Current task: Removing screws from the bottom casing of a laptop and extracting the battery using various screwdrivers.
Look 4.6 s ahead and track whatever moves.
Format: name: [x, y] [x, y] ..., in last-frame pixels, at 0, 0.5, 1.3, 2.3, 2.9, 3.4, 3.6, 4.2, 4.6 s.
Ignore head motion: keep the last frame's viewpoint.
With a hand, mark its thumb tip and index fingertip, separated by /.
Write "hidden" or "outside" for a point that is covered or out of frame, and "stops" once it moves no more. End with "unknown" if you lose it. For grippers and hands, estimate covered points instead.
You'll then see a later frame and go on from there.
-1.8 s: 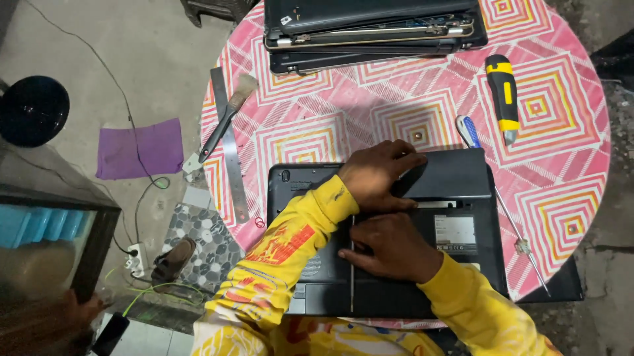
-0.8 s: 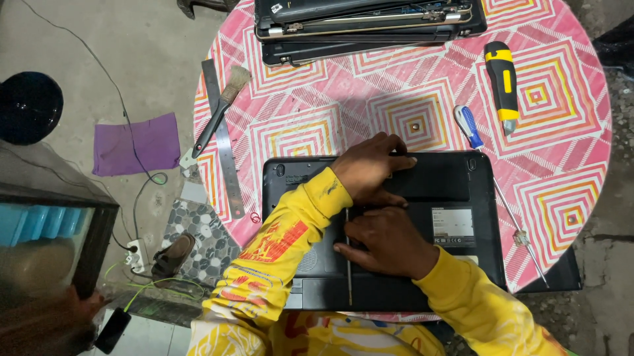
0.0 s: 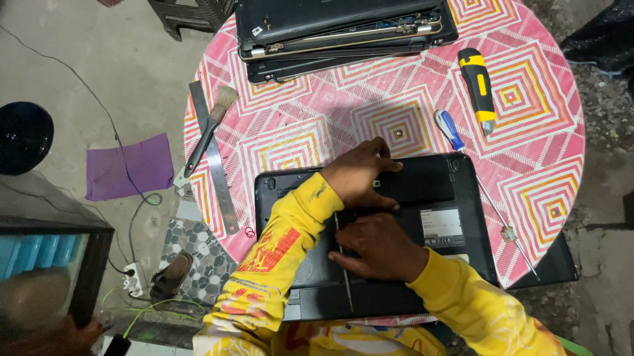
black laptop cover panel: [414, 182] [417, 182] [446, 153] [451, 150] [402, 181] [405, 184] stops
left hand: [395, 206]/[394, 171] [398, 210]/[402, 173] [394, 154]/[415, 144] [395, 143]/[405, 130] [382, 166]/[398, 156] [383, 172]/[397, 157] [381, 171]/[391, 159] [366, 165]/[385, 159] [384, 183]/[384, 162]
right hand: [328, 254]/[352, 250] [334, 250]/[338, 244] [339, 250]/[345, 245] [458, 160]/[463, 139] [459, 167]/[478, 137] [446, 179]/[460, 147] [442, 178]/[457, 148] [442, 174]/[450, 153] [435, 176]/[445, 163]

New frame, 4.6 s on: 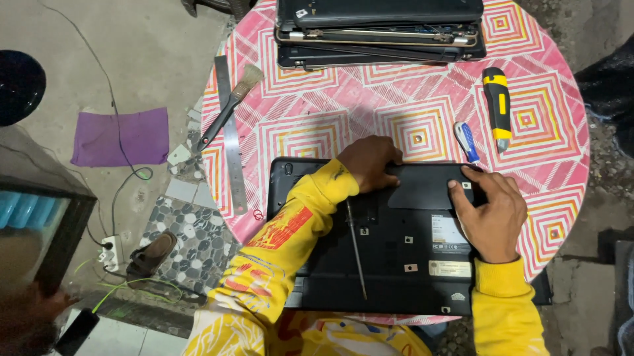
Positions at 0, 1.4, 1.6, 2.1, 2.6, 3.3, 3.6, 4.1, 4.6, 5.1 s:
black laptop cover panel: [429, 187] [445, 186] [470, 181] stops
long screwdriver with blue and white handle: [471, 152] [471, 152] [471, 152] [526, 185] outside outside outside outside outside outside
left hand: [399, 183]/[402, 163] [421, 200]/[431, 178] [423, 201]/[442, 176] [429, 210]/[437, 184] [434, 210]/[452, 192] stops
right hand: [455, 182]/[465, 171] [469, 192]/[465, 186] [509, 179]/[509, 167] [503, 127]/[503, 100] outside outside outside outside outside outside

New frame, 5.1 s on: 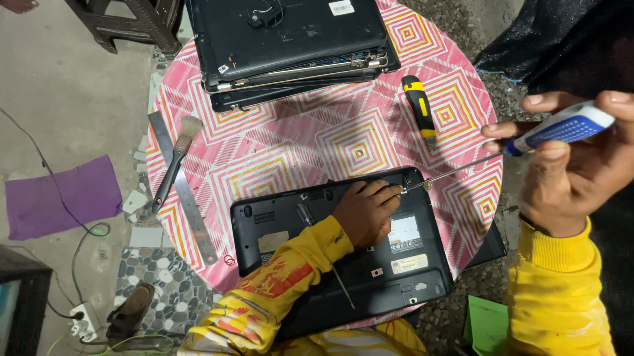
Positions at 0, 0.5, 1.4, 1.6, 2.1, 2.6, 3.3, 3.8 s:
long screwdriver with blue and white handle: [506, 151] [501, 142] [520, 156] [524, 154] [530, 157] [525, 155] [527, 157] [522, 159]
left hand: [385, 219]/[399, 201] [384, 220]/[400, 201] [392, 210]/[400, 195] [409, 187]/[415, 175] [529, 167]/[528, 132] [532, 174]/[539, 139] [522, 165]/[526, 152] [510, 152]/[525, 150]
right hand: [555, 145]/[599, 104] [557, 128]/[591, 82] [616, 129]/[627, 120] [626, 138]/[624, 116] [585, 123]/[617, 120] [581, 127]/[621, 121] [583, 138]/[618, 126] [609, 138]/[625, 127]

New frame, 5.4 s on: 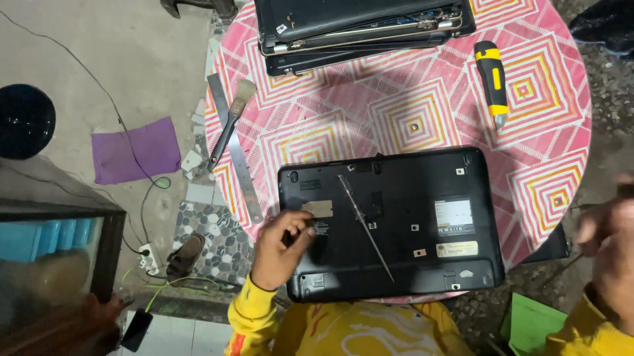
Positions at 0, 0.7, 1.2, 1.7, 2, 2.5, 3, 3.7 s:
black laptop with stickers: [388, 225] [387, 220] [391, 212] [395, 222] [393, 221] [389, 222] stops
long screwdriver with blue and white handle: [584, 247] [485, 227] [485, 224] [490, 225] [489, 223] [488, 219] [490, 220] [497, 219]
thin clear-handled screwdriver: [366, 227] [358, 172] [362, 142] [354, 150] stops
left hand: [311, 230]/[311, 220] [334, 178]/[335, 163] [337, 147]/[344, 131] [310, 120]/[308, 110] [297, 107]/[297, 98] [286, 110]/[288, 114] [290, 109]/[287, 107] [288, 110]/[289, 106]
right hand: [629, 216]/[585, 234] [476, 227]/[479, 220] [476, 221]/[481, 213] [481, 223]/[487, 217] [481, 220]/[486, 217] [478, 219]/[482, 211] [479, 219]/[481, 211] [492, 217]/[484, 207]

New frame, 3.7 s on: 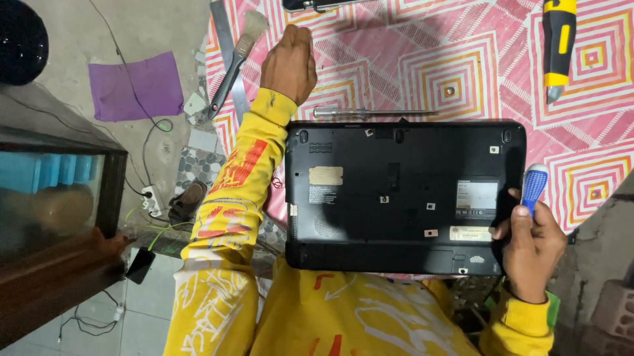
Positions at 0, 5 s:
left hand: [304, 54]/[306, 49] [432, 232]/[438, 226]

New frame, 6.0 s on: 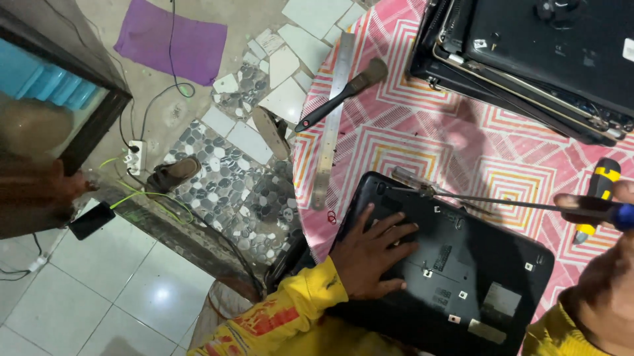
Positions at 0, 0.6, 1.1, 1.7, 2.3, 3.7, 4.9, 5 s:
long screwdriver with blue and white handle: [530, 205] [506, 183] [502, 175] [503, 248] [486, 193] [508, 167] [477, 159] [480, 159]
left hand: [402, 287]/[416, 247] [400, 280]/[413, 244] [401, 280]/[414, 245] [401, 281]/[413, 247] [400, 281]/[414, 247] [470, 191]/[471, 176] [440, 180]/[438, 174] [440, 178]/[437, 176]
right hand: [615, 237]/[630, 193] [595, 197]/[579, 196] [566, 185]/[567, 192] [510, 249]/[528, 246] [575, 231]/[633, 199] [518, 137]/outside [451, 166]/[461, 165] [444, 171]/[458, 161]

